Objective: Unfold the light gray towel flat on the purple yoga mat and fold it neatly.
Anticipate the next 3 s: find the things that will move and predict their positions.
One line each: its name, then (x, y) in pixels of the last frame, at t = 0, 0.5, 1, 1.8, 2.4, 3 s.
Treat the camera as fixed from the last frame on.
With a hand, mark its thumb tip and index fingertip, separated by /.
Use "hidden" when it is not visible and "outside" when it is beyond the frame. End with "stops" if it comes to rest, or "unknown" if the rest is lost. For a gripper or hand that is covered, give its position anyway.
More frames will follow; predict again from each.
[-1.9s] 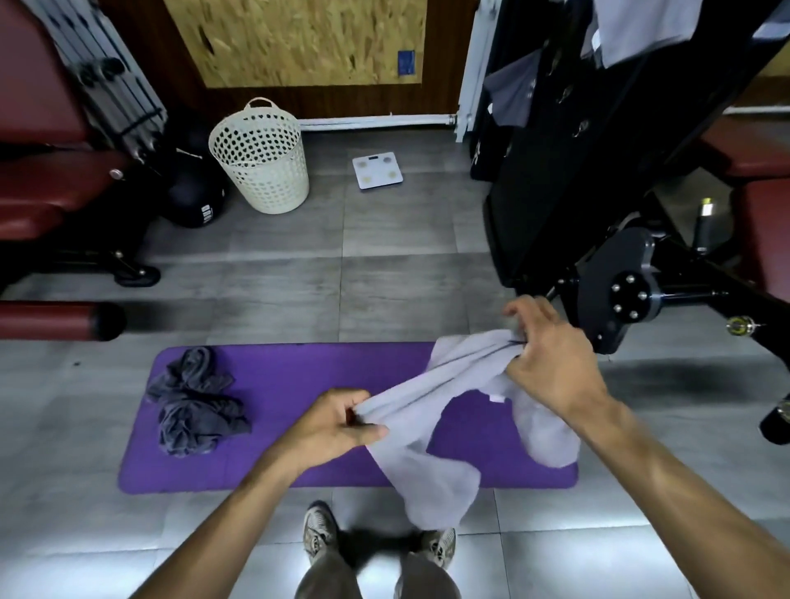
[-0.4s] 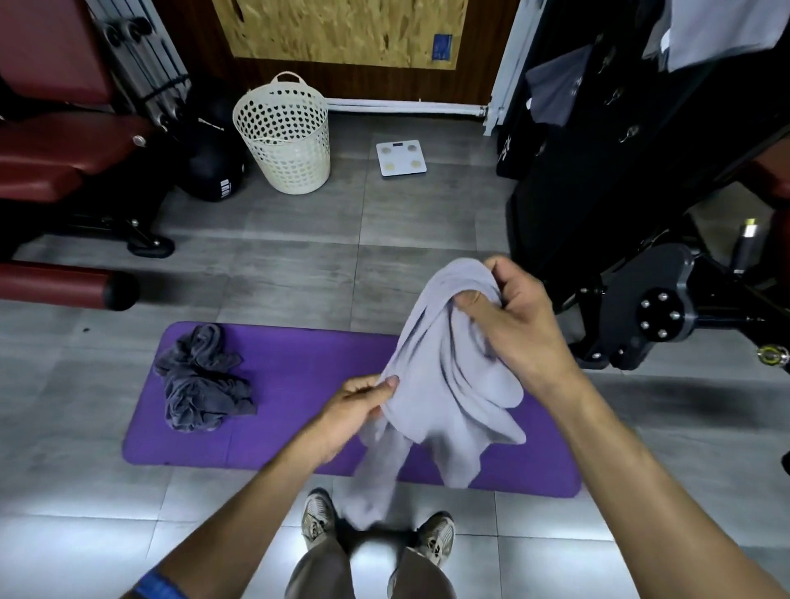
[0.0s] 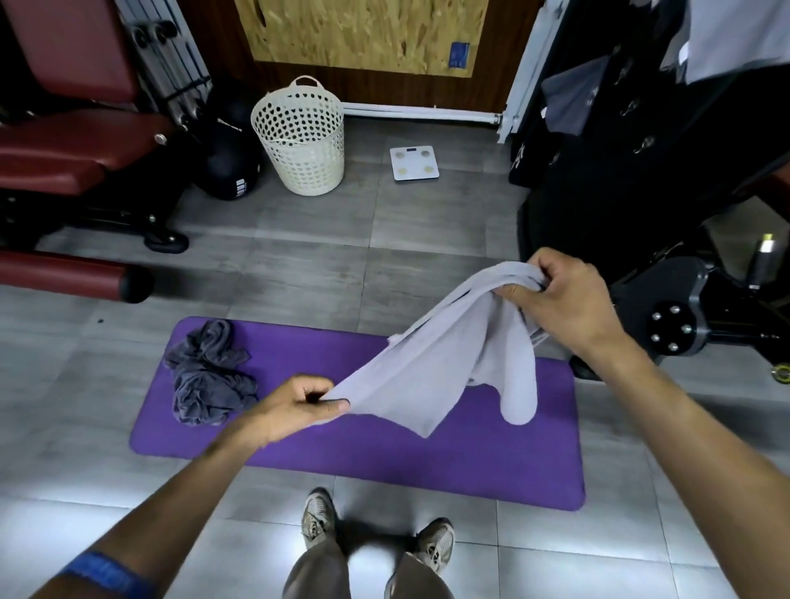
light gray towel: (447, 348) (425, 356) (435, 400) (449, 342) (429, 372) (408, 362)
left hand: (349, 402)/(322, 413) (287, 410)/(264, 412) (401, 418)/(410, 408) (357, 324)/(356, 318) (325, 296)/(336, 308) (282, 373)/(259, 383)
right hand: (500, 284)/(534, 289) (496, 342)/(515, 326) (451, 352)/(441, 342) (544, 333)/(546, 338) (567, 337)/(564, 345) (520, 400)/(502, 398)

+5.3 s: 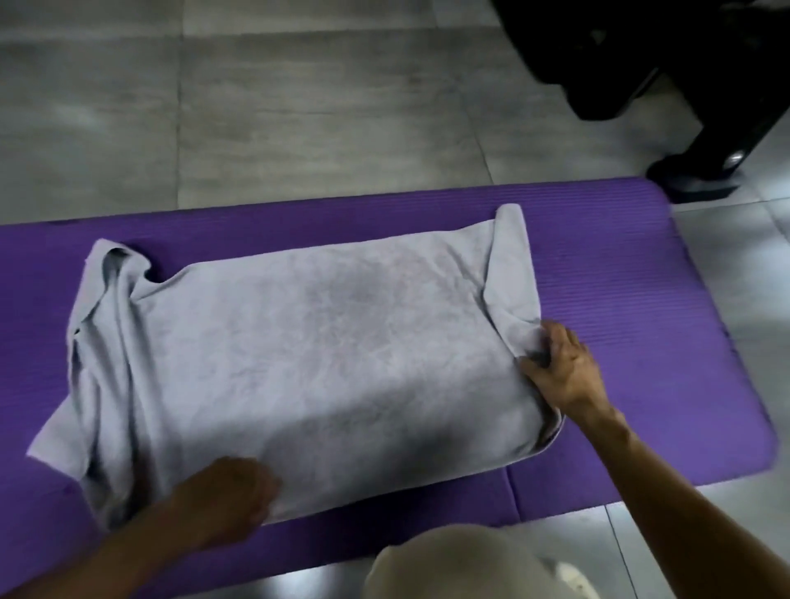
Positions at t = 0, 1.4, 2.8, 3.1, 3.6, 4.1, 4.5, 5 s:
light gray towel: (315, 371) (354, 352) (348, 377) (399, 377) (327, 358) (235, 421) (239, 422) (252, 429)
left hand: (281, 503)/(281, 500) (443, 451)/(458, 452) (392, 517)/(404, 504) (285, 433)/(285, 430) (47, 439)/(37, 455) (29, 552)/outside (80, 566)/(29, 539) (93, 546)/(28, 508)
right hand: (522, 362)/(537, 338) (538, 251)/(542, 237) (665, 430)/(678, 428) (533, 421)/(534, 413) (228, 364)/(210, 369) (55, 311)/(52, 301) (65, 313)/(56, 292) (51, 336)/(44, 307)

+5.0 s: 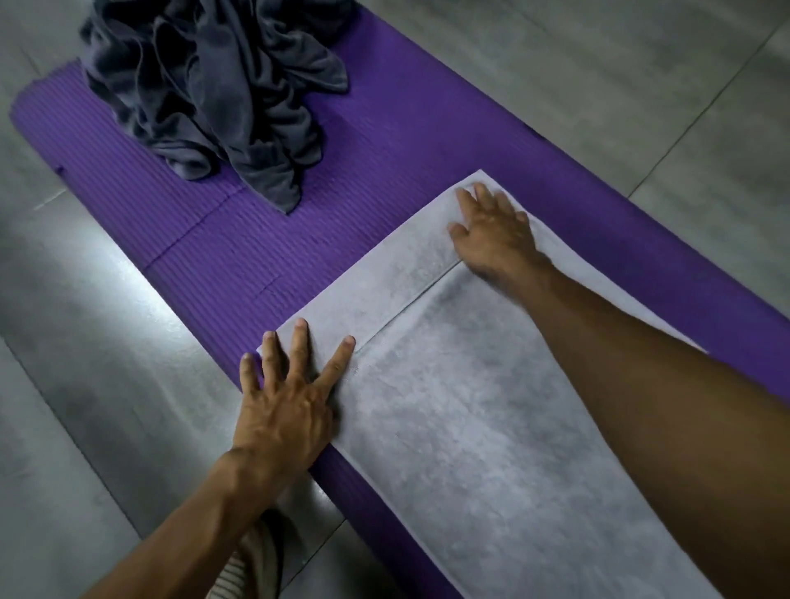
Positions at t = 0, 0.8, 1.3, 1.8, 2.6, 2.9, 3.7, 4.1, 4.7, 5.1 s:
light gray towel: (543, 482) (642, 522) (642, 522) (642, 522) (736, 578) (719, 566) outside outside outside outside
left hand: (340, 405)/(346, 335) (543, 514)/(552, 449) outside outside outside outside outside outside (333, 345)/(316, 306) (389, 379)/(377, 370)
right hand: (462, 218)/(472, 189) outside/(693, 588) outside outside outside outside outside outside (473, 486)/(478, 434) (509, 478)/(506, 442)

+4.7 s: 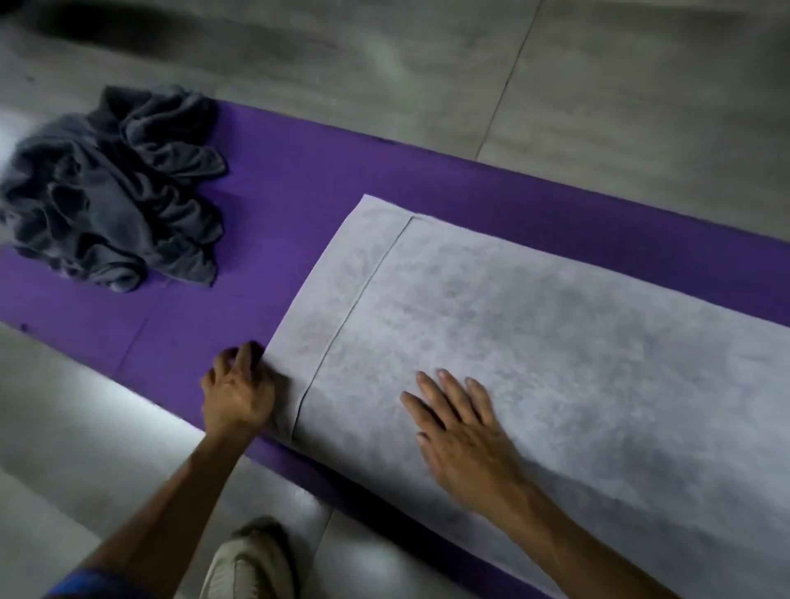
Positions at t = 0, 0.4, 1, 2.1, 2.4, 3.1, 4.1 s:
light gray towel: (630, 438) (712, 460) outside outside (779, 514) (748, 517) (598, 410)
left hand: (269, 373)/(254, 349) (319, 381)/(305, 377) (568, 539)/(569, 533) outside outside (502, 547)/(493, 505) (373, 463)/(357, 442)
right hand: (423, 438)/(411, 395) (430, 416)/(423, 391) (569, 375)/(592, 380) (761, 320)/(763, 298) outside (602, 312)/(623, 277) (475, 316)/(467, 302)

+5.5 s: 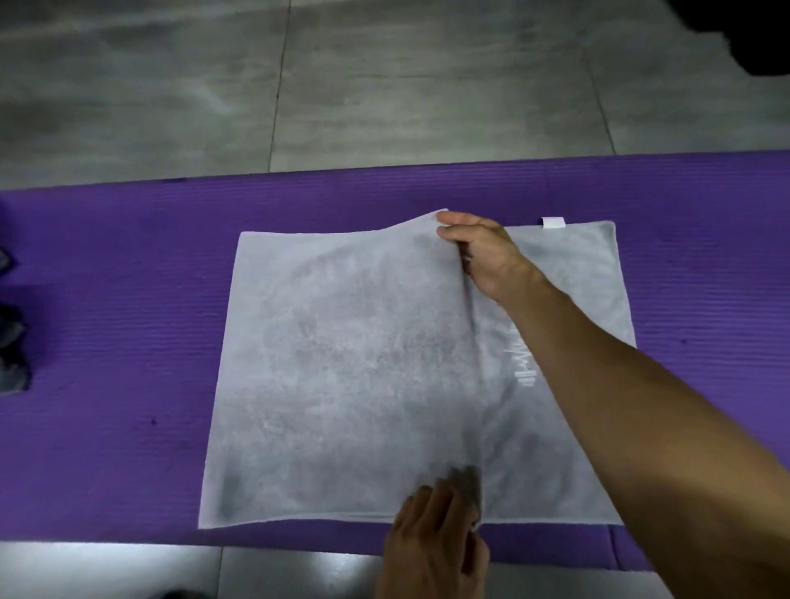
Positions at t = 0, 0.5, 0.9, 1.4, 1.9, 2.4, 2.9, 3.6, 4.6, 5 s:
light gray towel: (413, 368) (447, 368) (452, 380) (452, 380) (407, 385) (381, 369) (358, 374) (388, 371) (399, 365) (399, 365)
left hand: (471, 534)/(482, 497) (573, 519)/(577, 501) (298, 512)/(287, 473) (280, 504)/(275, 476) (223, 485)/(208, 493) (418, 505)/(411, 473) (493, 532)/(486, 514) (591, 531)/(579, 517) (294, 276)/(286, 247) (292, 420)/(277, 384)
right hand: (439, 236)/(438, 218) (514, 249)/(519, 227) (333, 381)/(327, 349) (258, 280)/(268, 240) (239, 272)/(246, 285) (439, 245)/(433, 232) (439, 224)/(436, 211) (510, 231)/(511, 212) (462, 289)/(475, 254) (450, 290)/(470, 250)

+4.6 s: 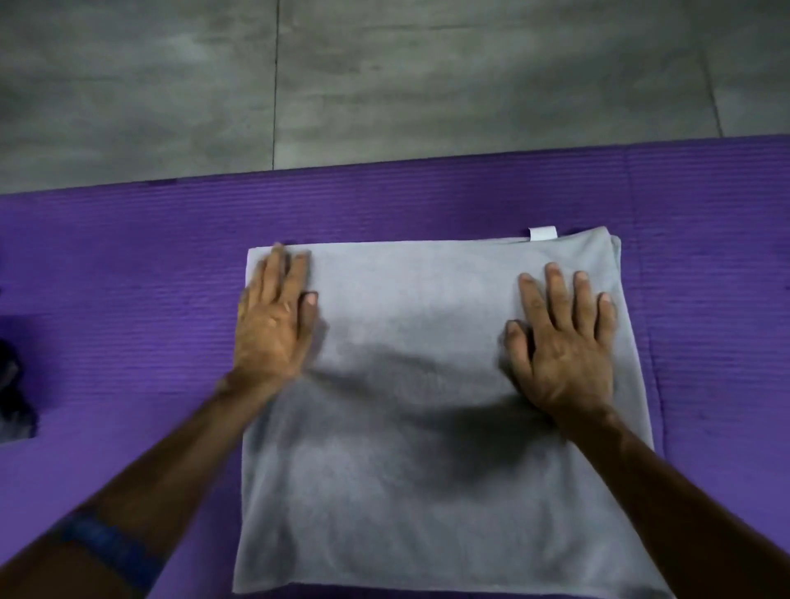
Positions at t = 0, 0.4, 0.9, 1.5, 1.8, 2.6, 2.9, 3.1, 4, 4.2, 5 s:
light gray towel: (442, 405) (442, 405) (442, 405) (427, 421) (434, 458) (448, 423) (448, 411) (446, 452) (450, 471) (451, 482) (443, 444)
left hand: (314, 312)/(301, 273) (323, 485)/(303, 435) (285, 539)/(260, 485) (263, 571)/(247, 587) outside (294, 501)/(298, 472) (286, 493)/(310, 445) (286, 540)/(298, 541) (262, 459)/(266, 452) (254, 456)/(261, 449) (276, 412)/(274, 387)
right hand: (518, 326)/(535, 280) (506, 330)/(530, 276) (543, 545)/(549, 483) (627, 563)/(625, 554) outside (618, 530)/(602, 502) (619, 540)/(597, 493) (639, 582)/(605, 526) (631, 466)/(631, 442) (649, 470)/(656, 475) (620, 396)/(623, 360)

